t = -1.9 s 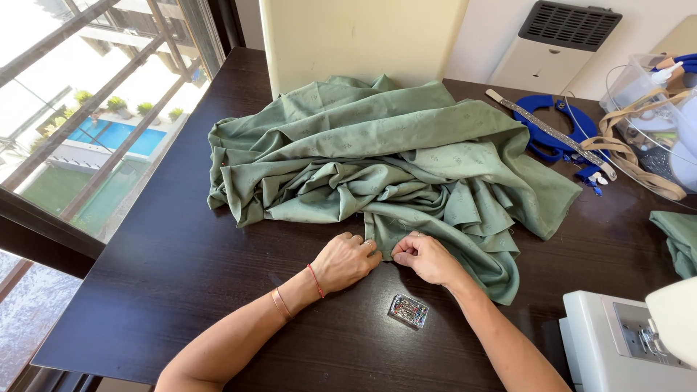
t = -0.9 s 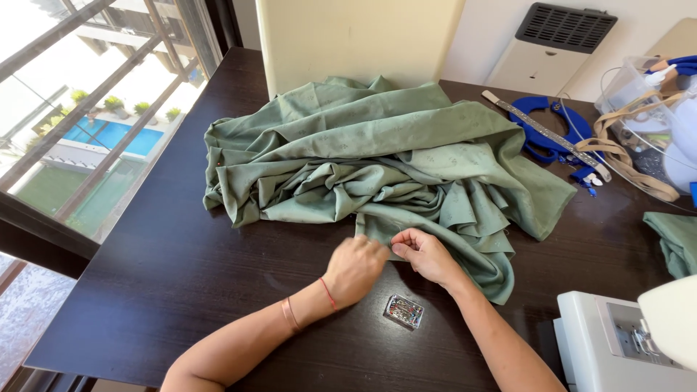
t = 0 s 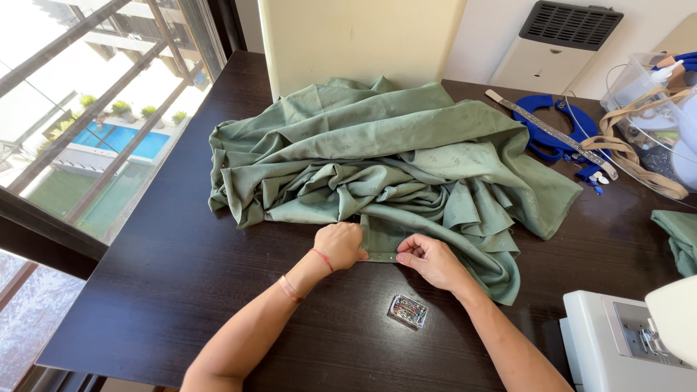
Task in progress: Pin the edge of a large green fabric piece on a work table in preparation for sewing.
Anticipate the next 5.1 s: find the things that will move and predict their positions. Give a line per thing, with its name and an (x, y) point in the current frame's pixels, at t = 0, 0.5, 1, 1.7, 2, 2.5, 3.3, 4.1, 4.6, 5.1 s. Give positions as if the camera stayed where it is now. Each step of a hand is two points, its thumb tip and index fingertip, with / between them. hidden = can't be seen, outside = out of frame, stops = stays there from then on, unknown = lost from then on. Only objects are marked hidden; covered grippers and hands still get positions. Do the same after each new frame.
sewing pin: hidden hidden hidden hidden hidden hidden (379, 256) (366, 263) stops
left hand: (369, 256)/(354, 248) (369, 251)/(360, 254) (370, 251)/(357, 247) (364, 255)/(349, 238) (365, 256)/(353, 239) (366, 261)/(369, 256) (358, 262)/(354, 241) (358, 262)/(351, 242) (364, 260)/(357, 243) (366, 265)/(358, 244)
right hand: (399, 259)/(400, 253) (407, 316)/(415, 306) (405, 304)/(412, 309) (408, 303)/(415, 308) (400, 312)/(411, 311) (405, 305)/(409, 310) (379, 263)/(382, 248) (371, 265)/(380, 248) stops

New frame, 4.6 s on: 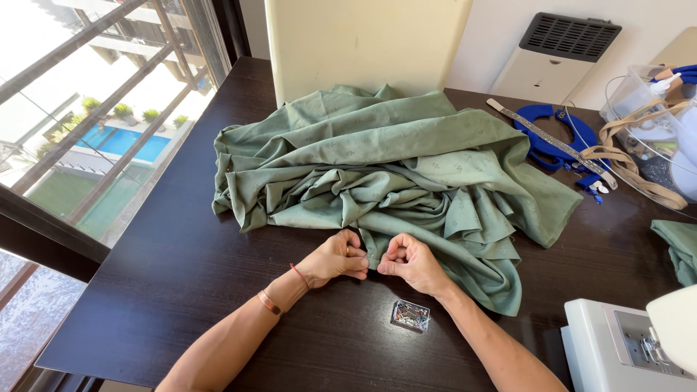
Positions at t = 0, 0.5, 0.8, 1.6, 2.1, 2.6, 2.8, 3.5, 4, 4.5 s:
left hand: (367, 264)/(360, 248) (368, 270)/(361, 249) (367, 269)/(360, 243) (347, 235)/(342, 223) (315, 263)/(325, 253) (356, 263)/(357, 254) (379, 278)/(374, 267) (362, 278)/(359, 272) (361, 276)/(355, 276) (358, 273)/(342, 273)
right hand: (376, 269)/(387, 252) (374, 268)/(387, 252) (372, 267)/(387, 253) (432, 307)/(426, 263) (424, 292)/(436, 273) (438, 246)/(436, 241) (433, 273)/(440, 267) (437, 294)/(438, 281) (435, 294)/(438, 292) (434, 286)/(445, 292)

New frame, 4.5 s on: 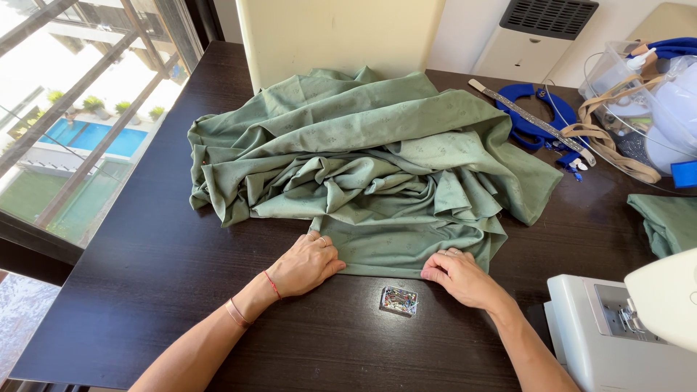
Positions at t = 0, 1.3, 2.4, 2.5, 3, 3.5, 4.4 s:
sewing pin: hidden hidden hidden (399, 285) (403, 250) (399, 253) (397, 265)
left hand: (345, 265)/(329, 265) (392, 277)/(392, 277) (381, 270)/(399, 263) (377, 268)/(396, 265) (376, 272)/(395, 267) (379, 274)/(388, 267) (378, 277)/(380, 267)
right hand: (422, 273)/(432, 279) (407, 275)/(415, 269) (398, 295)/(405, 300) (401, 285)/(406, 291) (403, 251)/(399, 228) (400, 255)/(403, 247) (401, 265)/(406, 264)

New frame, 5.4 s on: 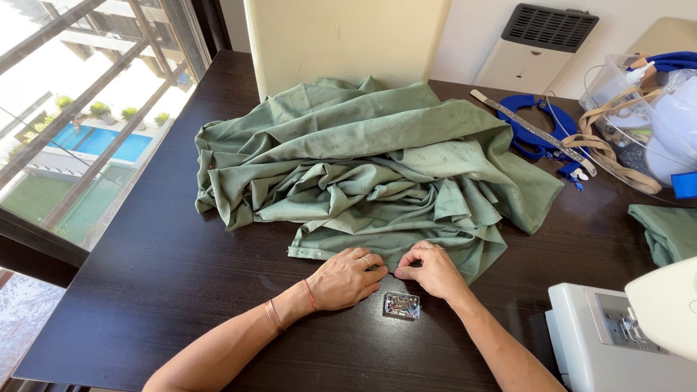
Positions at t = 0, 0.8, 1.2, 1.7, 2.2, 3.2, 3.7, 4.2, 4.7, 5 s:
left hand: (381, 285)/(384, 273) (341, 241)/(332, 237) (328, 243)/(324, 234) (327, 254)/(326, 243) (340, 271)/(333, 263) (338, 268)/(330, 266) (333, 269)/(324, 270) (389, 283)/(395, 276) (383, 279)/(394, 273) (383, 278)/(397, 266)
right hand: (397, 274)/(401, 269) (449, 267)/(442, 255) (463, 246)/(463, 246) (423, 265)/(420, 254) (419, 294)/(426, 279) (419, 283)/(426, 290) (411, 283)/(423, 286) (401, 276)/(415, 277) (404, 289)/(409, 289) (399, 309)/(396, 304)

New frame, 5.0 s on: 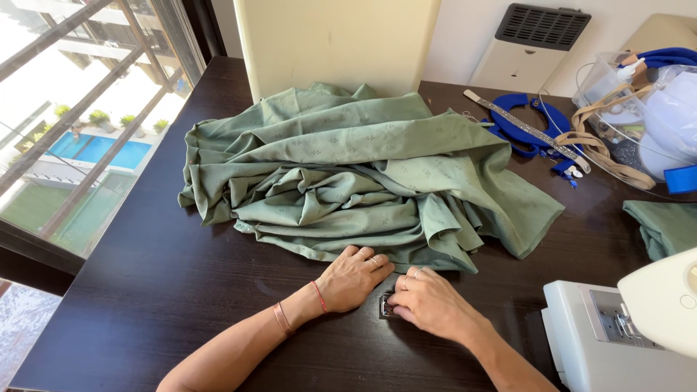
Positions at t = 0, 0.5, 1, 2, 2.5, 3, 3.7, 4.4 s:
left hand: (378, 279)/(392, 266) (379, 279)/(392, 265) (375, 277)/(387, 270) (370, 278)/(382, 273) (368, 280)/(382, 274) (362, 278)/(375, 270) (331, 261)/(333, 242) (387, 232)/(383, 232)
right hand: (394, 309)/(392, 304) (394, 307)/(395, 308) (398, 274)/(396, 269) (394, 271)/(396, 268) (392, 269)/(395, 263) (395, 263)/(400, 246) (437, 253)/(435, 253) (414, 248)/(416, 249)

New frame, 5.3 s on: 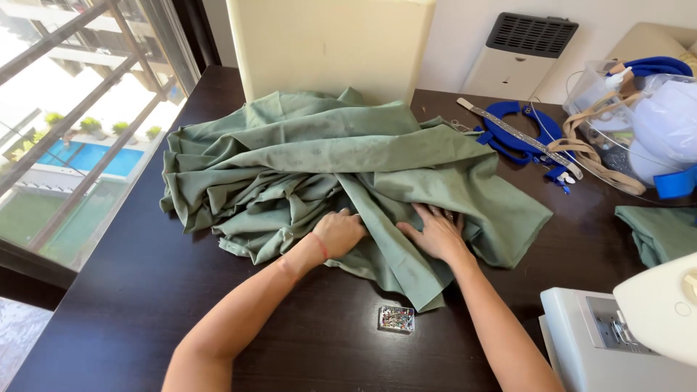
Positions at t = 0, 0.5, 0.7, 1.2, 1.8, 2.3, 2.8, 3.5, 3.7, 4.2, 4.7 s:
large green fabric: (354, 183) (371, 190) (385, 185) (388, 188) (395, 181) stops
left hand: (357, 234)/(354, 240) (290, 223)/(296, 228) (276, 220)/(282, 224) (323, 243)/(323, 240) (331, 234)/(333, 224) (306, 259)/(298, 262) (304, 263)/(294, 268) (300, 265)/(294, 269) (303, 263)/(296, 266) (303, 254)/(296, 255) (306, 260)/(296, 262)
right hand: (402, 222)/(416, 205) (473, 199)/(475, 205) (511, 204)/(512, 211) (411, 230)/(415, 231) (410, 249)/(420, 229) (417, 256)/(418, 248) (412, 267)/(415, 257) (409, 264)/(408, 265) (408, 272)/(408, 267) (402, 264)/(406, 261) (411, 262)/(420, 266)

